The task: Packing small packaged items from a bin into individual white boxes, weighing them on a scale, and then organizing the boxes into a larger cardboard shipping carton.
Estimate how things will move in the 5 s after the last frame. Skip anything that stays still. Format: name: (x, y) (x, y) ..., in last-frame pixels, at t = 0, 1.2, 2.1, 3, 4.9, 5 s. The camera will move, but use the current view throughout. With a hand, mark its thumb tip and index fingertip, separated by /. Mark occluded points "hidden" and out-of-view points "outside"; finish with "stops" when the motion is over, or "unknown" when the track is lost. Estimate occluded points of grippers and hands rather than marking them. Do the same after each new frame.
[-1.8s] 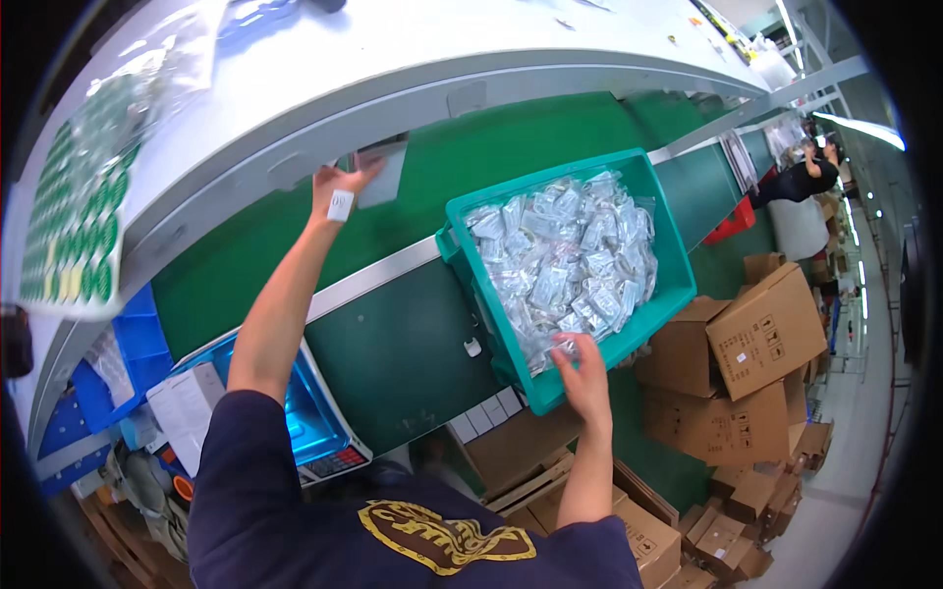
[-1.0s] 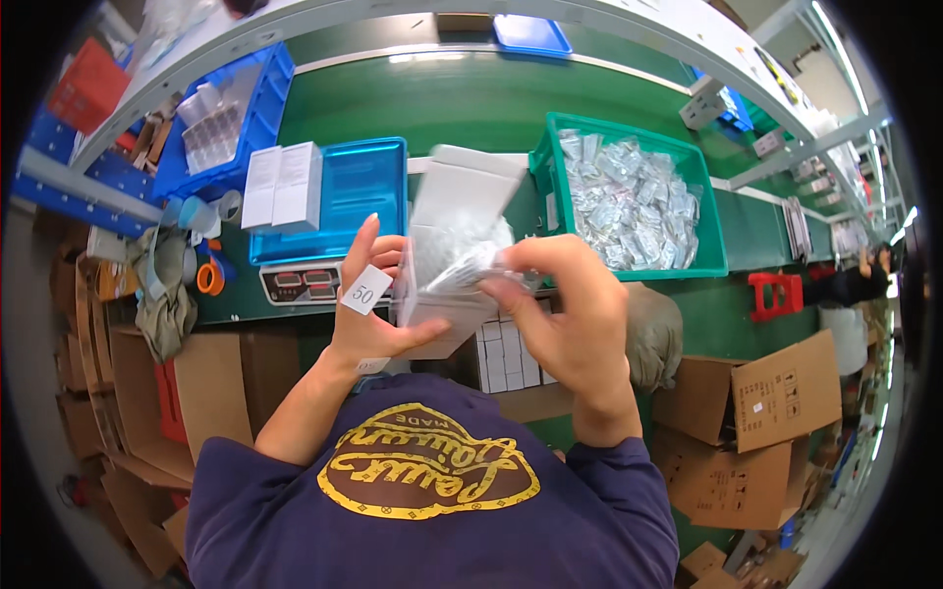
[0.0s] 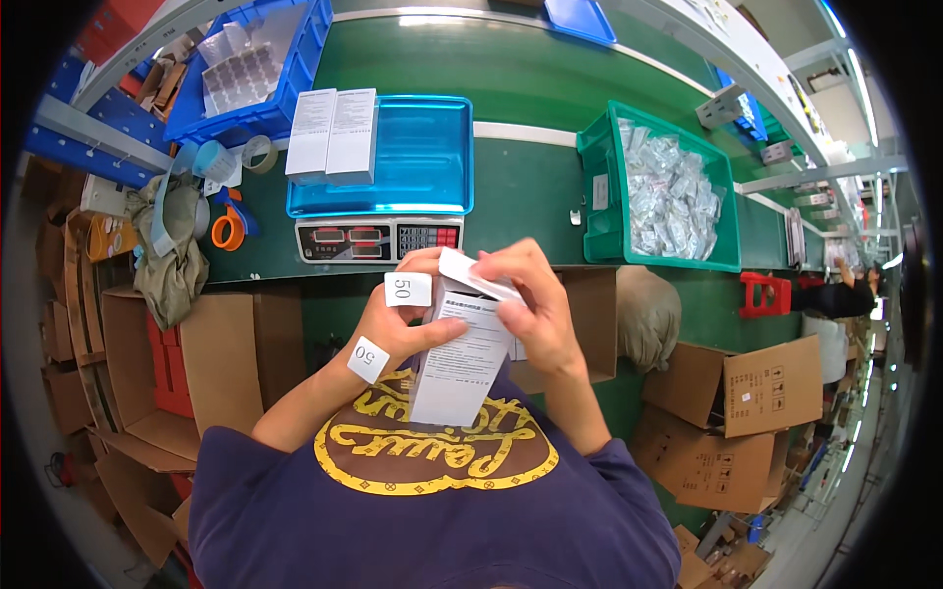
white product box: (461, 346) (438, 336) (419, 166) (394, 142) stops
small clear plastic packet: hidden hidden hidden (648, 198) (585, 129) (572, 128)
white sticker marked 50: (408, 289) (357, 281) (274, 205) (432, 105) (458, 132) (450, 132)
white sticker marked 50: (367, 359) (319, 354) (275, 267) (426, 150) hidden hidden
left hand: (460, 327)/(457, 267) (408, 313)/(403, 247) (311, 199)/(300, 169) (454, 111)/(453, 99) (512, 166)/(486, 81) (503, 183)/(471, 85)
right hand: (491, 304)/(492, 255) (477, 292)/(448, 270) (423, 126)/(439, 108) (639, 199)/(648, 203) (523, 141)/(534, 126) (508, 155)/(524, 137)

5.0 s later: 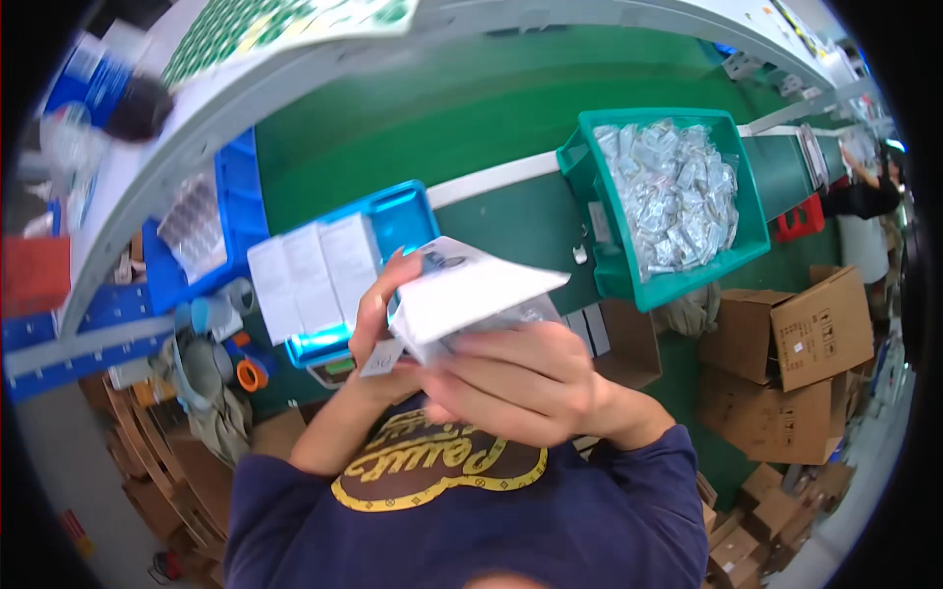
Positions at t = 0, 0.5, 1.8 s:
white product box: (464, 299) (473, 426) (447, 429)
small clear plastic packet: (516, 315) (430, 435) hidden
white sticker marked 50: (382, 358) (384, 474) (378, 399)
left hand: (463, 363)/(375, 301) (469, 480)/(423, 402) (452, 441)/(410, 347)
right hand: (443, 401)/(452, 381) (490, 493)/(509, 412) (477, 394)/(436, 365)

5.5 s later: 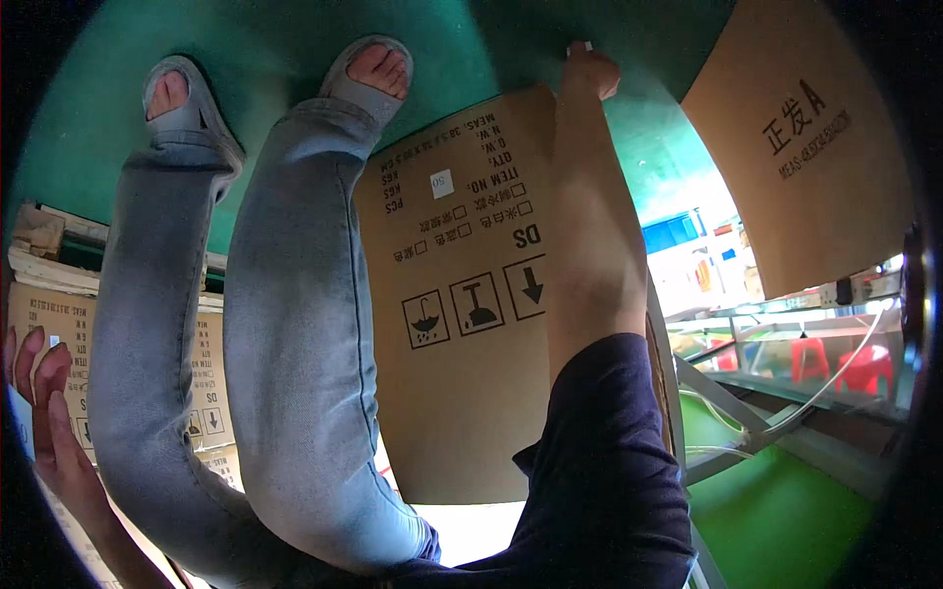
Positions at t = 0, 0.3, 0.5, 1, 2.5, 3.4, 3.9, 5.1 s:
white sticker marked 50: hidden hidden hidden hidden outside (479, 548) (454, 514) hidden
white sticker marked 50: (585, 46) (571, 47) (587, 51) (574, 34) outside (459, 549) (434, 517) (403, 416)
right hand: (570, 43)/(577, 56) (568, 49)/(571, 56) (582, 45)/(582, 52) (596, 50)/(589, 45) outside (456, 551)/(458, 541) (432, 515)/(431, 508) (404, 412)/(398, 409)

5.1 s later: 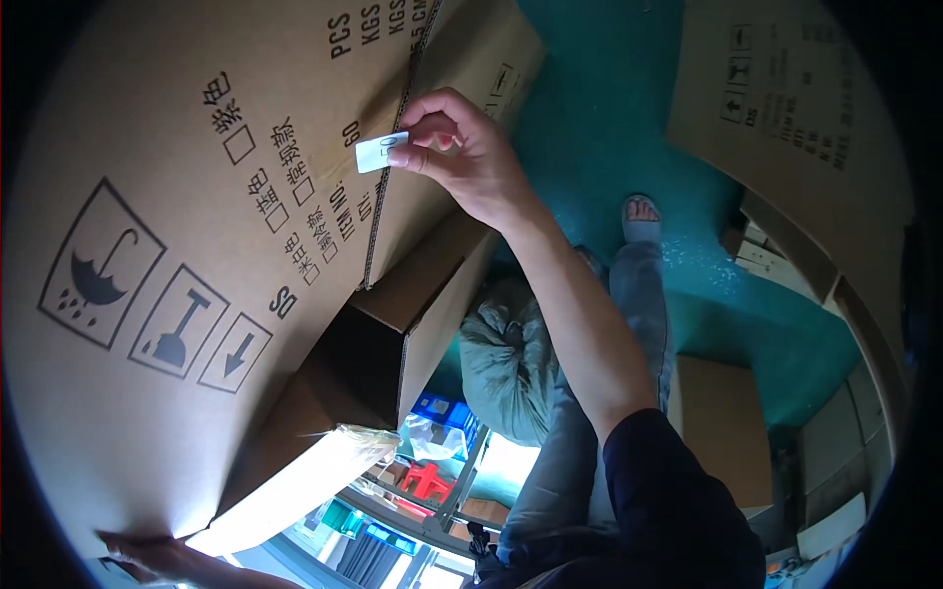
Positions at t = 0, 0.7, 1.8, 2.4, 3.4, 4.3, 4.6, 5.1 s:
white sticker marked 50: hidden hidden hidden hidden (537, 337) (546, 224) (558, 273) (600, 291)
white sticker marked 50: (382, 152) (355, 130) (332, 128) (339, 119) stops
right hand: (388, 159)/(402, 125) (359, 135)/(375, 100) (329, 107)/(389, 82) (405, 165)/(431, 146) (550, 346)/(557, 334) (567, 228)/(564, 213) (586, 250)/(575, 235) (614, 282)/(596, 263)

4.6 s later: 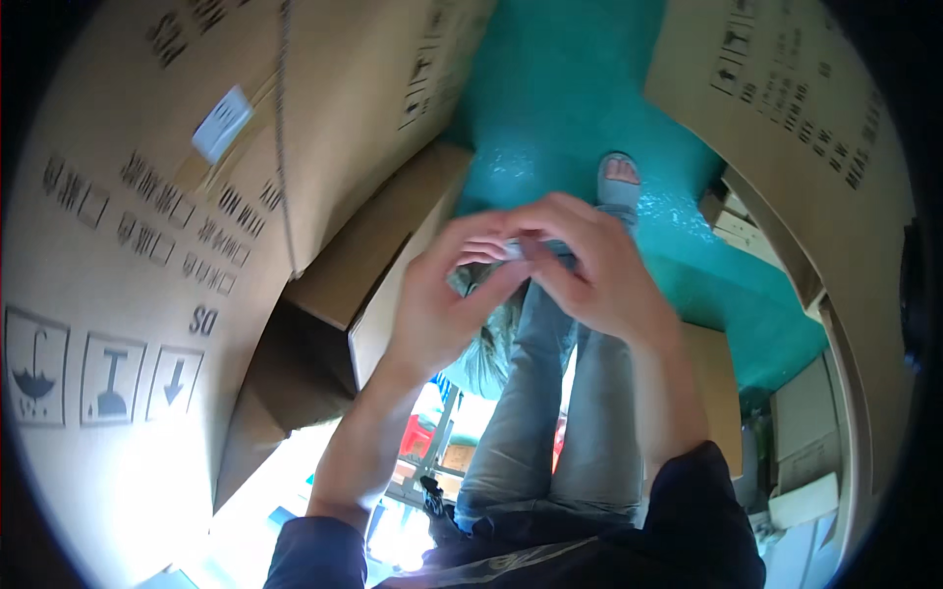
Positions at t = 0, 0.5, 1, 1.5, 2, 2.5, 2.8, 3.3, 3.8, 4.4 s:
white sticker marked 50: (513, 250) (560, 272) (531, 239) (536, 66) (487, 53) (485, 49) (486, 49) (240, 92) stops
left hand: (524, 268)/(502, 213) (532, 278)/(530, 267) (509, 250)/(498, 230) (313, 205)/(248, 178) (321, 190)/(263, 163) (330, 193)/(276, 166) (334, 183)/(290, 156) (380, 257)/(334, 235) (539, 458)/(531, 432) outside/(632, 568)
right hand: (540, 237)/(527, 220) (575, 269)/(553, 248) (541, 241)/(542, 220) (492, 72)/(488, 67) (463, 57)/(457, 53) (457, 56)/(462, 58) (452, 53)/(462, 67) (504, 84)/(502, 95) (577, 327)/(577, 333) (688, 587)/(695, 567)

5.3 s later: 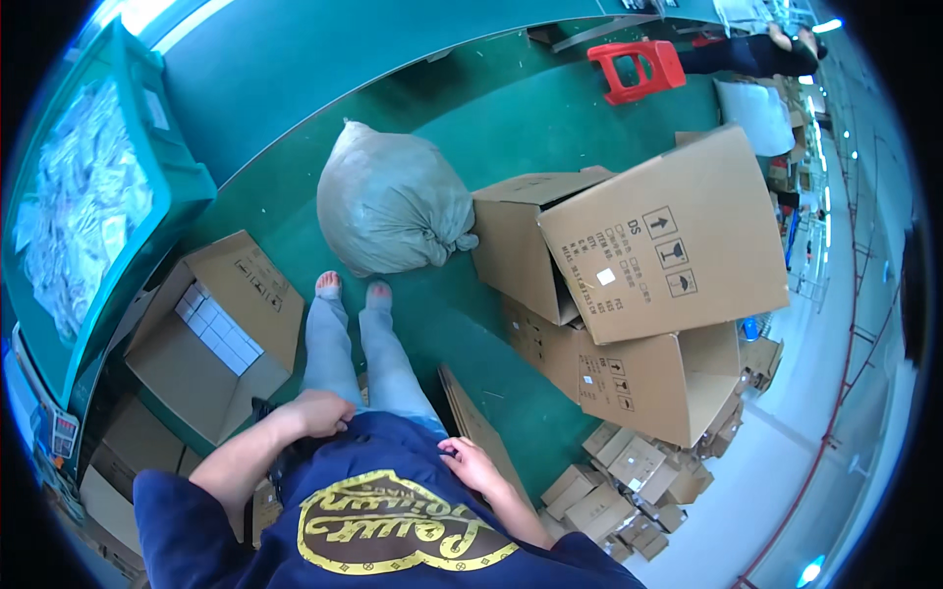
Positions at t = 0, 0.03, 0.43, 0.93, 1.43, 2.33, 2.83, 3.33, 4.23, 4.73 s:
left hand: (345, 429)/(344, 412) (344, 428)/(344, 414) (326, 410)/(323, 404) (318, 370)/(316, 362) (321, 290)/(322, 274) (411, 443)/(405, 427) (312, 485)/(301, 470) (235, 520)/(243, 522) unknown
right hand: (445, 455)/(446, 439) (444, 455)/(445, 442) (442, 426)/(443, 418) (436, 431)/(437, 439) (422, 368)/(414, 371) (421, 391)/(419, 393) (408, 373)/(412, 379) (162, 426)/(159, 415) (102, 275)/(119, 244) (74, 294)/(62, 268)

